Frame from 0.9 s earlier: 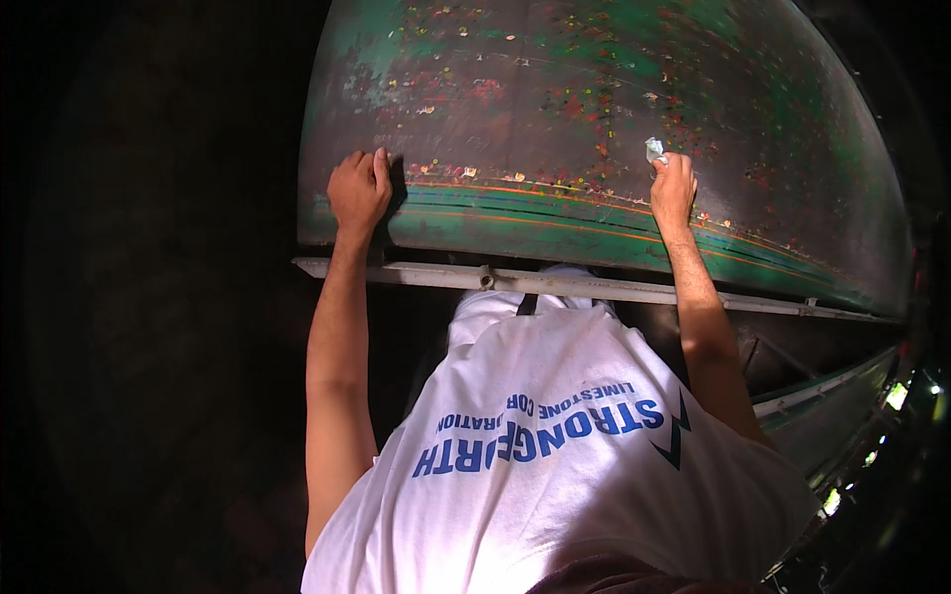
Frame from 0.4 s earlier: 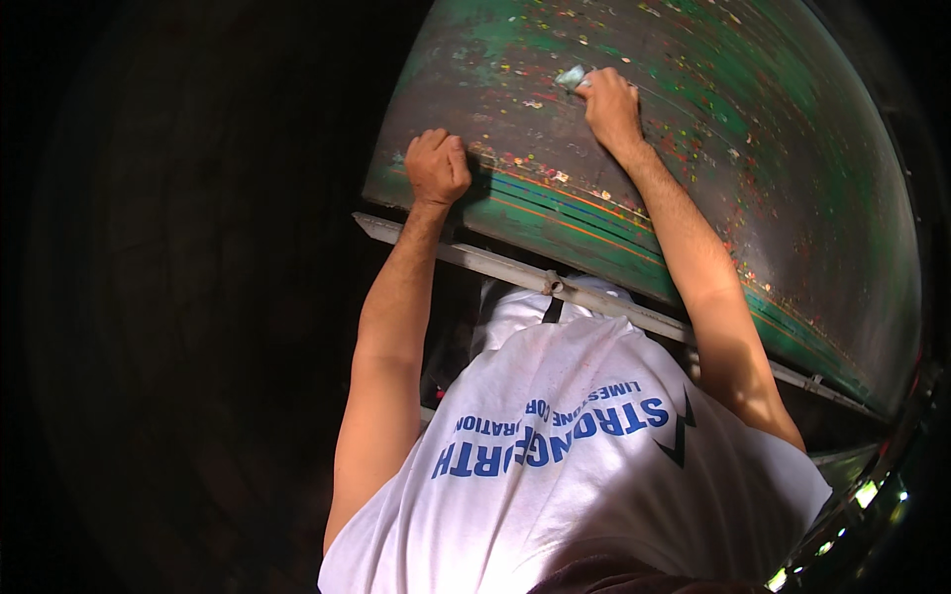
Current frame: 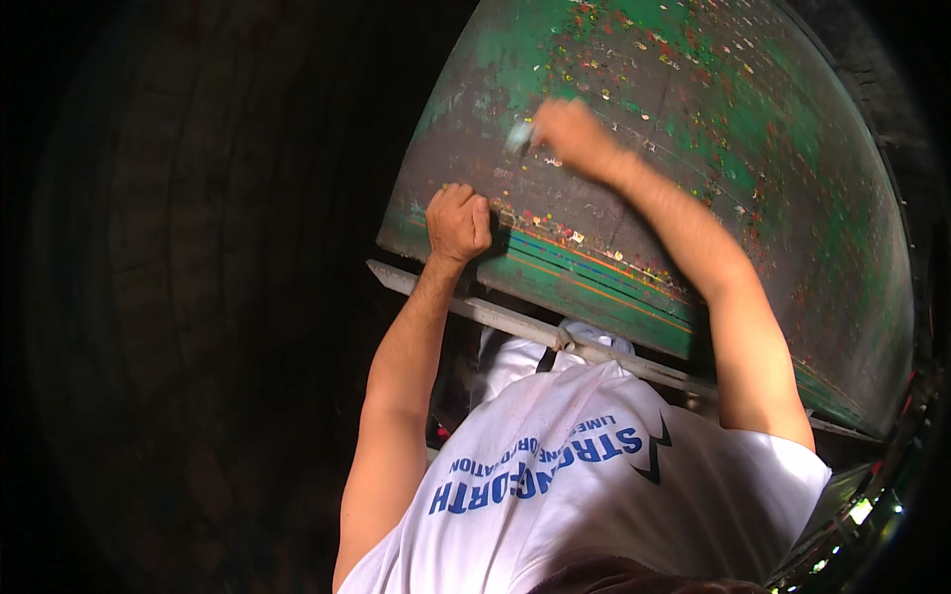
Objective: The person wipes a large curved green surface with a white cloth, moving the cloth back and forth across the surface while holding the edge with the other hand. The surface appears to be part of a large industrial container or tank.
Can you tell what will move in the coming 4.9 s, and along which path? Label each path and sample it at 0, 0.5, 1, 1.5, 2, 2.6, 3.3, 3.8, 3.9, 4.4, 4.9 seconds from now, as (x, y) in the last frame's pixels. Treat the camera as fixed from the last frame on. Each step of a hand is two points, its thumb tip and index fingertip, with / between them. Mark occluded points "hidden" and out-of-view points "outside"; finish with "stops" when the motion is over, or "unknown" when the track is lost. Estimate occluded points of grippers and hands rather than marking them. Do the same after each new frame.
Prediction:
small white cloth: (520, 137) (500, 139) outside (587, 3) (715, 81) (700, 114) (711, 259) (486, 170) (599, 150) (568, 152) (535, 155)
left hand: (484, 199)/(477, 212) (484, 208)/(476, 220) (481, 215)/(470, 227) (471, 211)/(461, 224) (468, 201)/(457, 217) (464, 195)/(454, 212) (487, 191)/(478, 213) (468, 123)/(455, 136) (467, 132)/(452, 140) (461, 135)/(445, 145) (465, 140)/(443, 148)
right hand: (547, 140)/(545, 137) (508, 161)/(510, 150) (588, 17)/(581, 12) (599, 20)/(598, 13) (720, 90)/(721, 88) (704, 131)/(701, 122) (704, 260)/(707, 257) (507, 183)/(505, 175) (601, 167)/(601, 163) (621, 79)/(626, 82) (526, 157)/(534, 159)

